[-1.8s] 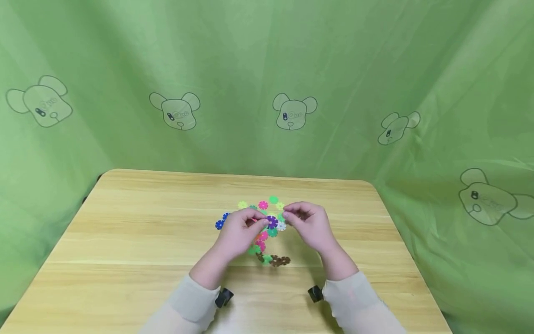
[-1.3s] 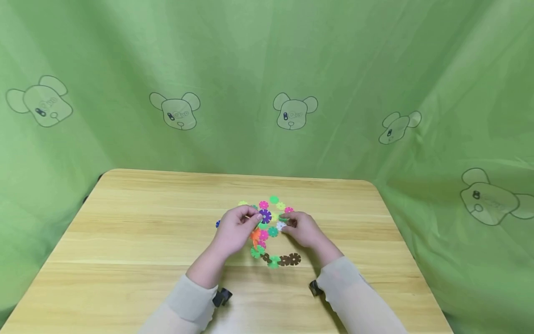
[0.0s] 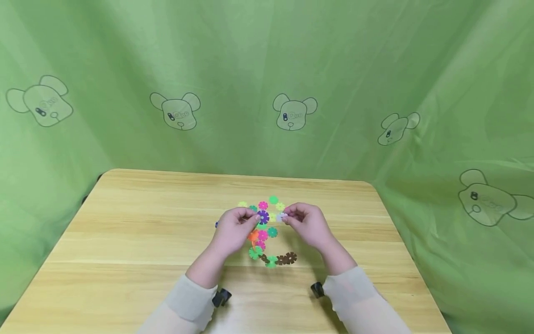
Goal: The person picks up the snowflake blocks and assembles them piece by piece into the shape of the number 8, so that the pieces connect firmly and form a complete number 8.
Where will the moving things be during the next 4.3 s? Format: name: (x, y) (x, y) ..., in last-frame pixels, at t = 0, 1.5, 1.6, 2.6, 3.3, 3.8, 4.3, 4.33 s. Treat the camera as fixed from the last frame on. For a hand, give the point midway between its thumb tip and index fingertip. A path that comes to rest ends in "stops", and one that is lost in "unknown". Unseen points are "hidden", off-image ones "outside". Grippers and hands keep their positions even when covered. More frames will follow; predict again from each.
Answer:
purple snowflake block: (263, 217) (264, 228) (263, 226) (258, 220) (259, 225) (261, 226) stops
white snowflake block: (281, 217) (273, 222) (271, 221) (262, 214) (267, 218) (270, 221) (268, 225) (268, 225)
teal snowflake block: (272, 232) (272, 232) (272, 232) (274, 233) (285, 215) (281, 216) (276, 222) (276, 222)
right hand: (296, 216) (289, 218) (293, 217) (287, 233) (300, 212) (297, 214) (293, 218) (292, 218)

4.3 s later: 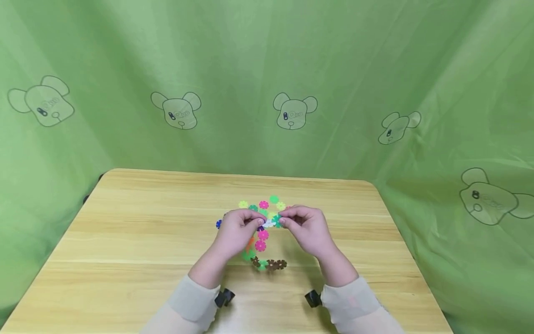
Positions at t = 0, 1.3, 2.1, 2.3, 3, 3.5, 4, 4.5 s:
multicolored snowflake block chain: (250, 255) (268, 254) (267, 258) (266, 258) (264, 264) (259, 268) (259, 257) (260, 257)
purple snowflake block: (260, 228) (253, 228) (254, 233) (254, 234) (256, 238) (254, 240) (244, 234) (246, 234)
white snowflake block: (268, 224) (255, 221) (258, 225) (257, 226) (260, 230) (258, 232) (246, 227) (248, 227)
teal snowflake block: (276, 221) (261, 210) (264, 217) (264, 217) (267, 220) (266, 221) (252, 219) (254, 218)
pink snowflake block: (260, 246) (263, 242) (278, 221) (291, 208) (278, 217) (276, 221) (259, 214) (262, 214)
left hand: (277, 219) (270, 210) (273, 215) (274, 216) (277, 219) (277, 221) (267, 213) (268, 211)
right hand: (293, 217) (274, 239) (293, 220) (304, 206) (292, 216) (289, 221) (296, 215) (275, 230)

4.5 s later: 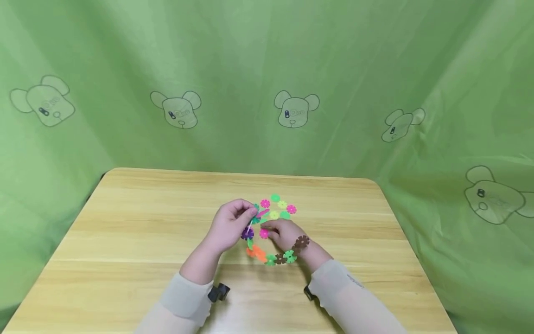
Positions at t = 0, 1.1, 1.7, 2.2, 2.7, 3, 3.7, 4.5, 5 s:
multicolored snowflake block chain: (261, 257) (258, 256) (256, 256) (256, 256) (264, 248) (262, 264) (266, 259) (270, 264) (269, 266)
purple snowflake block: (247, 234) (249, 236) (250, 237) (248, 241) (247, 245) (246, 248) (249, 245) (252, 249) (251, 251)
white snowflake block: (249, 226) hidden hidden hidden hidden (247, 238) (249, 236) (252, 239) (251, 242)
teal snowflake block: (255, 218) (259, 222) (261, 225) (262, 223) (254, 228) (250, 230) (250, 228) (255, 231) (254, 234)
pink snowflake block: (264, 233) (289, 211) (280, 216) (279, 214) (272, 217) (263, 214) (260, 210) (264, 213) (264, 214)
yellow snowflake block: (274, 214) (274, 214) (274, 214) (274, 214) (274, 214) (274, 214) (274, 217) (285, 203) (277, 213)
left hand: (269, 211) (274, 214) (276, 216) (278, 214) (287, 219) (274, 214) (271, 210) (275, 213) (275, 214)
right hand: (277, 229) (302, 209) (296, 213) (294, 213) (289, 216) (303, 203) (287, 217) (303, 200) (292, 211)

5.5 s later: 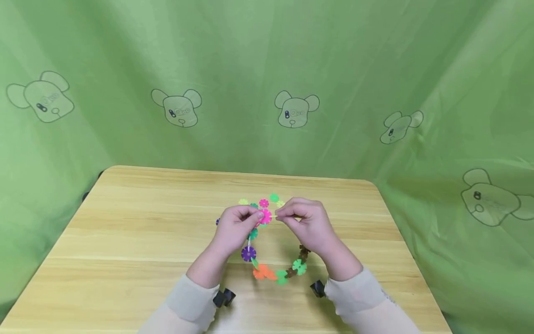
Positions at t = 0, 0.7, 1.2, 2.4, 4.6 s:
multicolored snowflake block chain: (264, 272) (262, 272) (275, 254) (270, 250) (277, 261)
pink snowflake block: hidden hidden (256, 219) (254, 217) (249, 228)
pink snowflake block: (264, 216) (265, 220) (255, 213) (249, 208) (242, 212)
yellow snowflake block: (275, 216) (272, 219) (264, 210) (259, 207) hidden
light green snowflake block: (263, 223) (263, 223) (263, 223) (275, 223) (258, 203)
left hand: (276, 215) (276, 219) (269, 212) (265, 208) (270, 206)

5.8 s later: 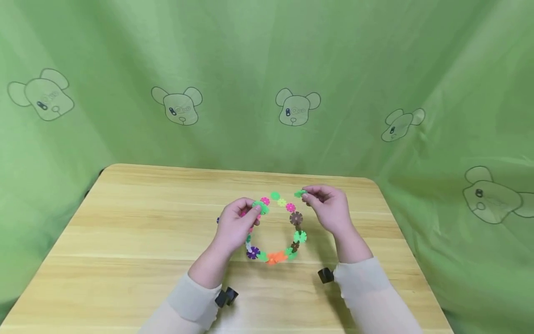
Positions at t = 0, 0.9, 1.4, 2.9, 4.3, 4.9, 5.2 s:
multicolored snowflake block chain: (275, 258) (279, 272) (272, 274) (279, 264) (276, 245) (275, 249) (273, 253)
purple snowflake block: (253, 252) (255, 264) (251, 264) (256, 262) (253, 251) (253, 253) (251, 257)
light green snowflake block: (259, 205) (262, 210) (262, 211) (255, 209) (255, 214) stops
light green snowflake block: (300, 193) (270, 211) (271, 214) (265, 210) (267, 211) (267, 213) (267, 217)
pink snowflake block: (290, 207) hidden hidden (292, 212) (289, 202) (278, 211) (277, 215)
left hand: (273, 208) (278, 213) (277, 214) (278, 213) (281, 212) (282, 215) (283, 219)
right hand: (314, 193) (290, 214) (292, 212) (308, 212) (305, 199) (294, 208) (292, 212)

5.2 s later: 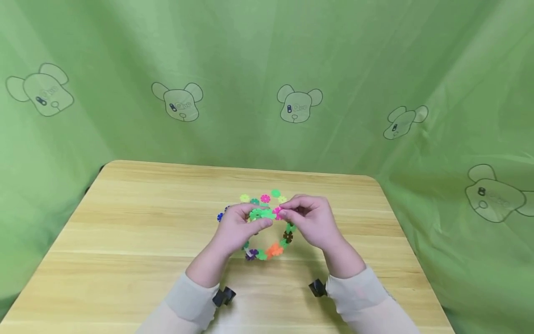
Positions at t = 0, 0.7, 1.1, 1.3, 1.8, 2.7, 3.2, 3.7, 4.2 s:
multicolored snowflake block chain: (274, 250) (282, 257) (288, 257) (290, 255) (279, 247) (287, 260) (287, 254) (291, 251) (287, 244)
purple snowflake block: (252, 254) (258, 259) (267, 261) (269, 260) (257, 252) (264, 265) (267, 262) (269, 259) (266, 252)
white snowflake block: (248, 251) (252, 256) (258, 257) (260, 257) (249, 250) (255, 261) (259, 260) (261, 257) (258, 251)
pink snowflake block: hidden hidden (247, 241) (247, 241) (236, 236) (242, 245) (245, 246) (246, 243) (244, 241)
pink snowflake block: hidden hidden hidden (248, 234) (234, 229) (241, 237) (244, 239) (245, 235) hidden
pink snowflake block: (278, 212) (272, 212) (264, 207) (265, 207) (250, 201) (260, 207) (262, 209) (258, 206) (254, 204)
yellow snowflake block: (282, 199) (282, 199) (282, 199) hidden hidden (273, 204) (272, 208) (269, 205) (268, 205)
left hand: (284, 217) (283, 211) (275, 207) (275, 206) (260, 200) (271, 206) (273, 208) (271, 205) (276, 205)
right hand: (294, 210) (303, 195) (302, 198) (298, 196) (305, 209) (294, 205) (291, 209) (296, 196) (294, 207)

